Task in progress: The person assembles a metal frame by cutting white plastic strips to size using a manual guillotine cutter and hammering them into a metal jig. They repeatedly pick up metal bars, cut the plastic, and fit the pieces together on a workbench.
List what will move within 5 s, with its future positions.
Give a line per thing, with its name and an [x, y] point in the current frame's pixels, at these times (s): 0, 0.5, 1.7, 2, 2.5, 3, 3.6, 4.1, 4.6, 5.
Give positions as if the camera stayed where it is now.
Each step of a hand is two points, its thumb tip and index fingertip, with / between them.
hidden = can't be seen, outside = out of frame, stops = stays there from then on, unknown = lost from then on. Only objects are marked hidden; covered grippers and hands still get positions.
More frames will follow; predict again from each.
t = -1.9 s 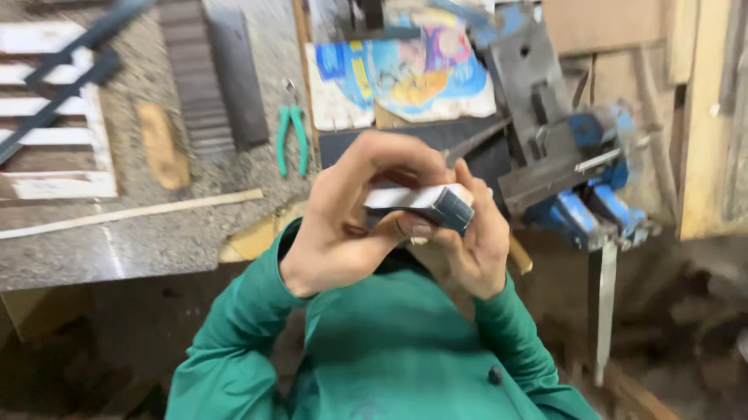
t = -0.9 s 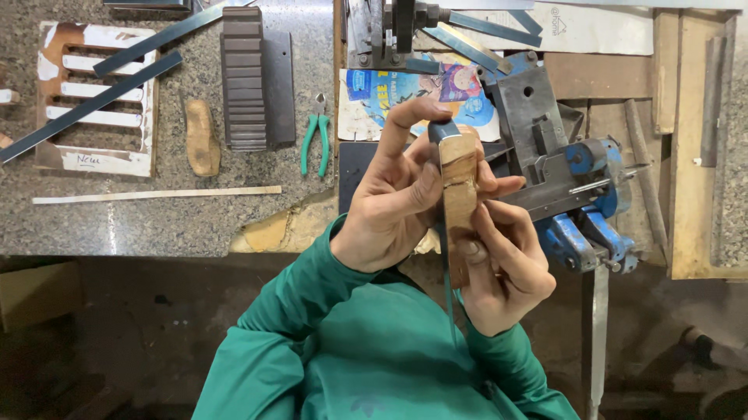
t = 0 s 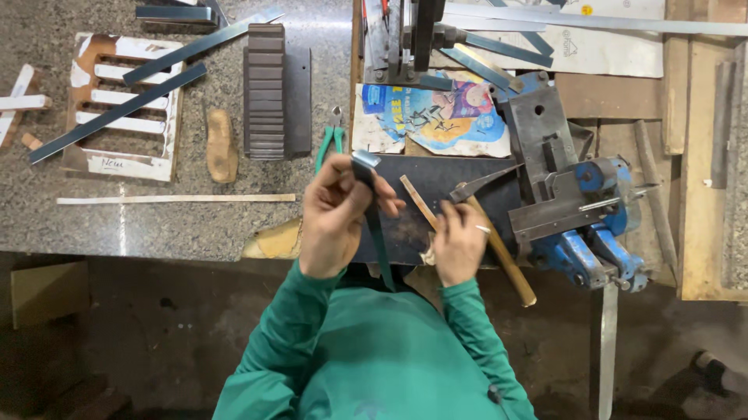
dark steel strip with bent end: [376, 231] [441, 249] [560, 323] [559, 327] [548, 314] [531, 297] [382, 249] [368, 205] [402, 213] [403, 227]
white-faced wooden template block: [425, 208] [439, 225] [439, 225] [439, 225] [439, 225] [439, 225] [439, 225] [426, 216] [438, 197] [439, 189]
wooden-handled hammer: [491, 233] [511, 237] [604, 394] [612, 380] [629, 367] [592, 377] [495, 253] [478, 219] stops
left hand: [362, 183]/[366, 177] [445, 234]/[454, 230] [542, 309]/[548, 306] [544, 313]/[553, 310] [536, 316]/[541, 312] [526, 285]/[541, 266] [362, 238]/[355, 198] [371, 201]/[357, 154] [412, 179]/[401, 126] [418, 176]/[414, 119]
right hand: [441, 222]/[447, 207] [514, 258]/[513, 247] [570, 390]/[600, 391] [574, 379]/[603, 377] [582, 367]/[615, 364] [544, 379]/[579, 357] [471, 245]/[485, 211] [425, 228]/[435, 206] [435, 217]/[454, 172] [434, 211]/[452, 175]

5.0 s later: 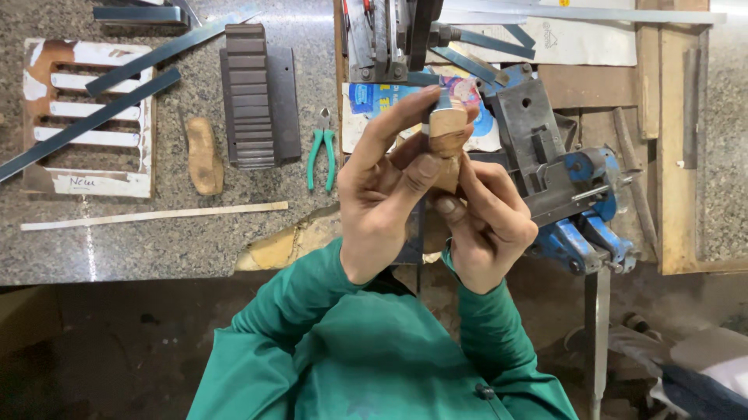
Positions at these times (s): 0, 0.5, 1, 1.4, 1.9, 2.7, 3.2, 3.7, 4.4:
dark steel strip with bent end: [422, 216] [425, 209] [426, 208] [435, 208] [441, 205] [457, 164] [310, 171] [290, 183] [340, 210]
white-faced wooden template block: [444, 173] [444, 177] [447, 177] [455, 177] [456, 178] [473, 173] [406, 204] [394, 209] [387, 210]
left hand: [435, 161]/[428, 100] [424, 154]/[427, 98] [425, 150]/[432, 95] [438, 152]/[441, 94] [442, 160]/[452, 118] [464, 186]/[477, 145] [486, 245]/[504, 234] [473, 241]/[491, 240] [412, 224]/[421, 210]
right hand: [440, 195]/[459, 157] [444, 190]/[463, 155] [447, 189]/[465, 156] [452, 188]/[470, 154] [455, 191]/[470, 161] [481, 197]/[500, 176] [505, 232]/[520, 203] [485, 229]/[491, 208] [433, 226]/[435, 206]

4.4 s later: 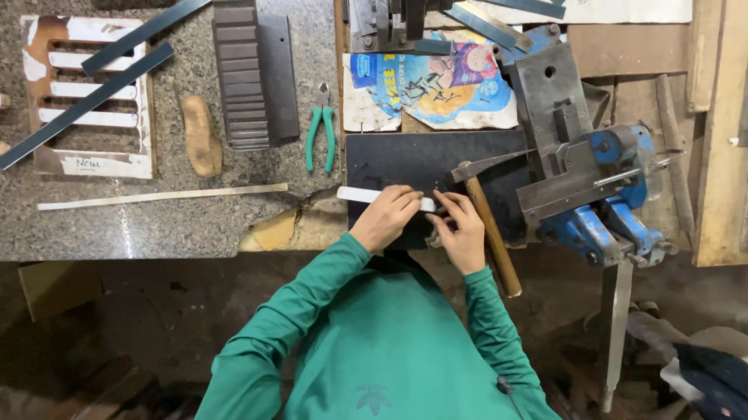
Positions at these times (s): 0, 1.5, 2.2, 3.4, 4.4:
dark steel strip with bent end: [333, 198] [157, 123] [246, 77] [258, 80] [257, 70]
wooden-handled hammer: [489, 224] [473, 213] [308, 228] [287, 205] [258, 207]
left hand: [408, 214]/[419, 200] [234, 177]/[222, 164] [254, 108]/[244, 91] [261, 104]/[252, 84] [262, 105]/[249, 86]
right hand: [431, 216]/[434, 196] [468, 255]/[487, 237] [290, 275]/[317, 244] [274, 254]/[286, 224] [254, 255]/[257, 222]

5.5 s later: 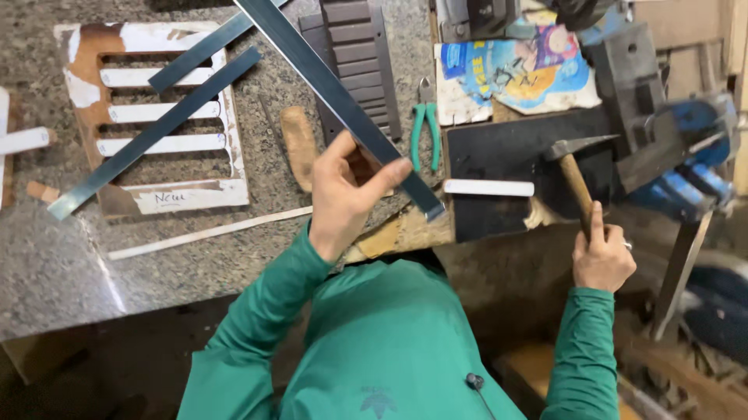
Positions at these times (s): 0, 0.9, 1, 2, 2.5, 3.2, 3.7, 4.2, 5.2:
dark steel strip with bent end: [331, 93] [636, 326] [595, 319] [623, 169] [667, 267] [693, 267] [725, 262] [732, 279] [693, 248]
white-faced wooden template block: [489, 188] [489, 188] [489, 188] [585, 168] [594, 192] [655, 150] [647, 173] [634, 187] [644, 184]
wooden-handled hammer: [579, 189] outside stops
left hand: [406, 166]/[393, 147] [683, 356]/[698, 336] [679, 344]/[706, 311] [623, 200]/[642, 128] [676, 223]/[697, 141] [707, 233]/[741, 153] [744, 225]/outside outside [737, 208]/[734, 130]
right hand: [582, 229]/[597, 199] [669, 281]/[674, 273] [681, 283]/[679, 273] [597, 211]/[627, 170] [641, 217]/[673, 175] [664, 222]/[690, 217] [689, 215]/[744, 179] [680, 223]/[732, 196] [693, 217]/[736, 194]

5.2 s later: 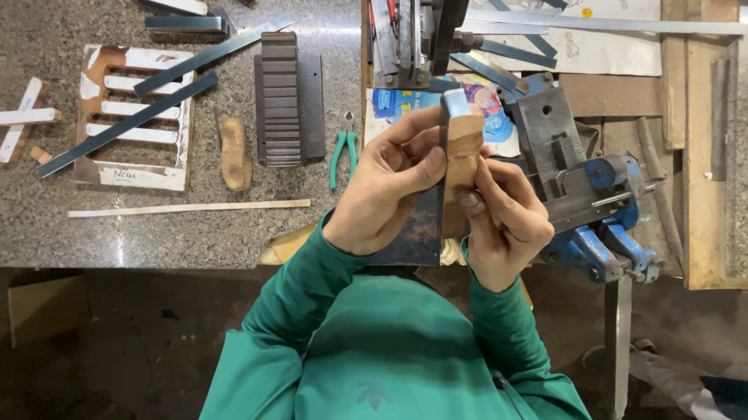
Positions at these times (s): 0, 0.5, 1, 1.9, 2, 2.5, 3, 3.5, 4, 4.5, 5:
dark steel strip with bent end: [441, 201] [427, 202] [359, 191] [274, 194] [275, 197] [312, 243] [344, 233] [338, 229] [404, 231] [385, 233] [367, 235]
white-faced wooden template block: [460, 175] [455, 182] [433, 198] [399, 206] [397, 208] [389, 234] [393, 224] [387, 215] [417, 215] [428, 223] [428, 224]
left hand: [438, 155]/[454, 108] [444, 184]/[457, 146] [462, 222]/[494, 187] [472, 241]/[495, 217] [462, 241]/[481, 213] [424, 251]/[435, 226] [413, 232]/[417, 223] [411, 223]/[418, 206] [427, 221]/[435, 196] [440, 228]/[439, 207] [439, 229]/[440, 210]
right hand: [464, 187]/[477, 160] [454, 196]/[469, 173] [504, 240]/[539, 199] [501, 243]/[507, 211] [494, 245]/[497, 211] [461, 249]/[456, 224] [436, 234]/[435, 213] [433, 227]/[442, 207] [448, 216]/[455, 196] [458, 224]/[466, 202] [448, 229]/[460, 200]

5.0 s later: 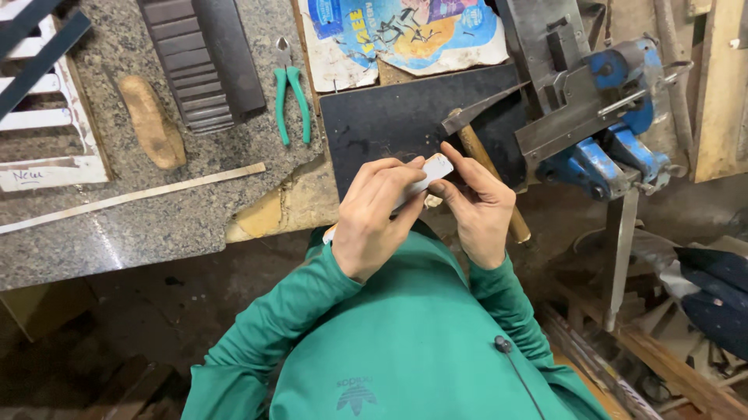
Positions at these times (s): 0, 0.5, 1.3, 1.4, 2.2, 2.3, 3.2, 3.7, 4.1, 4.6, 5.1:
dark steel strip with bent end: [339, 193] [322, 195] [270, 171] [218, 144] [157, 35] [177, 39] [244, 71] [248, 71] [240, 71] [145, 74] [232, 156]
white-faced wooden template block: [407, 189] [380, 159] [379, 150] stops
wooden-handled hammer: [482, 161] [482, 161] [482, 161] [482, 161] [475, 188] [434, 190] [256, 164] [256, 173] [280, 184] [480, 161] [492, 183]
left hand: [421, 191]/[419, 173] [407, 163]/[411, 143] [334, 253]/[327, 240] [325, 242]/[325, 222] [201, 74]/[172, 61] [207, 68]/[180, 49] [242, 51]/[237, 40] [246, 51]/[241, 39] [238, 52]/[237, 42] [194, 119]/[157, 48] [356, 184]/[318, 169]
right hand: [433, 183]/[444, 143] [423, 154]/[431, 141] [415, 282]/[426, 272] [387, 275]/[390, 271] [444, 224]/[480, 188] [404, 241]/[444, 201] [269, 216]/[276, 180] [269, 219]/[270, 188] [291, 222]/[293, 192] [484, 202]/[493, 170] [429, 207]/[434, 176]

